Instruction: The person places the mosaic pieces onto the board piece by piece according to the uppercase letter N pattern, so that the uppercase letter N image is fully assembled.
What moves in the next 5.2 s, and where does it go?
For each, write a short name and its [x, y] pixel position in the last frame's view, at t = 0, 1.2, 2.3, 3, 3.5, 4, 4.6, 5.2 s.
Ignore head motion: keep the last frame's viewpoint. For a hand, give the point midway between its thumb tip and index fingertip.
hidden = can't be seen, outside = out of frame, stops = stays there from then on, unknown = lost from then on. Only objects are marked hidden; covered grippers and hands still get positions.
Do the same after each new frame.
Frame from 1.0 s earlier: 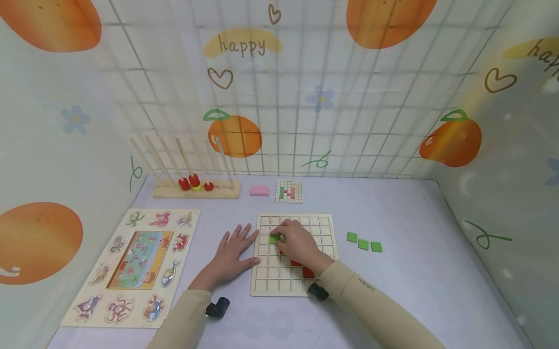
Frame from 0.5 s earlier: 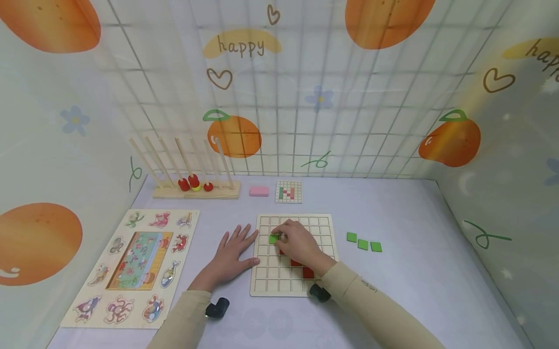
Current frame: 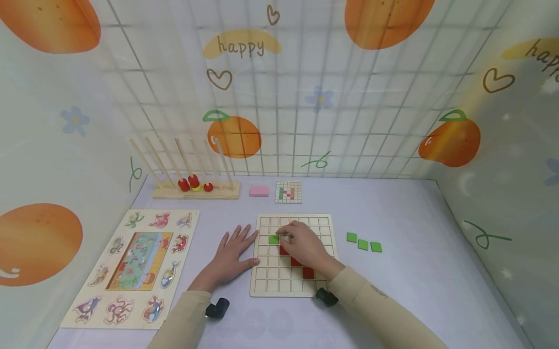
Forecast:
green square mosaic tile: [352, 238] hidden [351, 238] [346, 245] [344, 243] [336, 243] [320, 244] [302, 246]
right hand: [277, 238] [323, 240] [350, 239] [344, 245] [342, 244] [336, 241] [318, 244] [301, 245]

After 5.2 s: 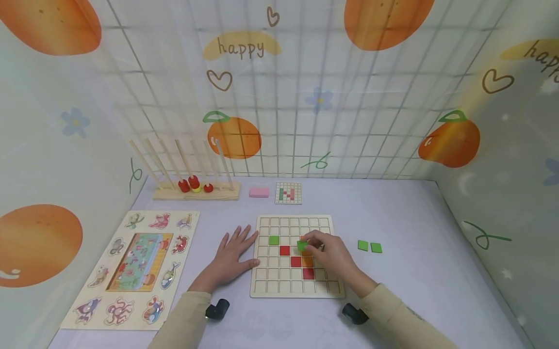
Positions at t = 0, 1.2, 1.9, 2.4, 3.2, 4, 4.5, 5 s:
green square mosaic tile: [302, 246] [277, 250] stops
right hand: [301, 245] [274, 249] [272, 251] [271, 251] [272, 251] [275, 249] [289, 250] [307, 251]

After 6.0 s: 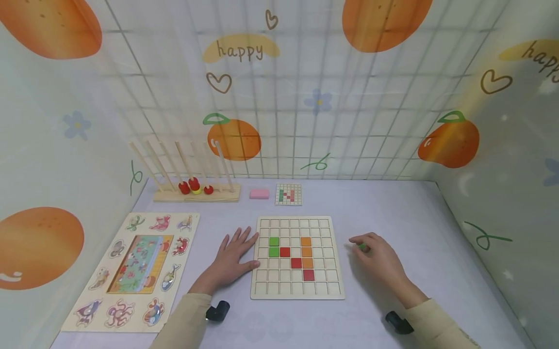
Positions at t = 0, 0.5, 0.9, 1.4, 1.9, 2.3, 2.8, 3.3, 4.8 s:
green square mosaic tile: [363, 247] [363, 245] [361, 247] [351, 252] [351, 253] [349, 252] [343, 250] [335, 250] [292, 260]
right hand: [350, 245] [360, 245] [358, 247] [349, 252] [349, 253] [347, 251] [343, 249] [336, 249] [292, 259]

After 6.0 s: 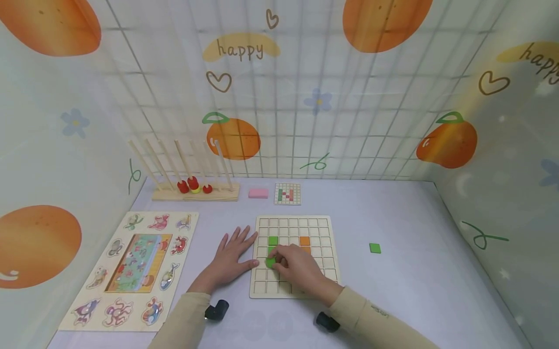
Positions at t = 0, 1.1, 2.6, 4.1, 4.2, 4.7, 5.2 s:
green square mosaic tile: [375, 248] [375, 248] [375, 248] [376, 248] [377, 247] [372, 249] [359, 254]
right hand: [269, 262] [270, 263] [294, 263] [366, 247] [368, 247] [368, 251] [357, 254]

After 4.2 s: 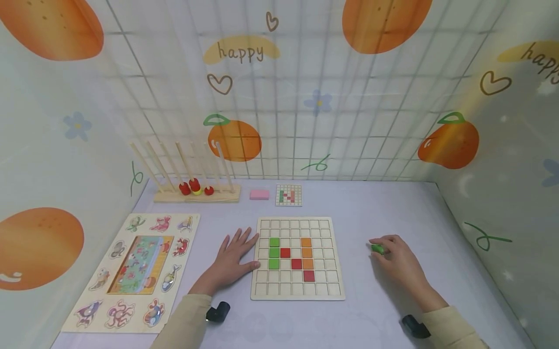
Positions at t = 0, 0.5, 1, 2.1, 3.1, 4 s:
green square mosaic tile: [378, 248] [374, 250] [361, 255] [355, 253] [331, 259] [304, 267]
right hand: [369, 248] [370, 252] [359, 256] [355, 253] [332, 259] [303, 269]

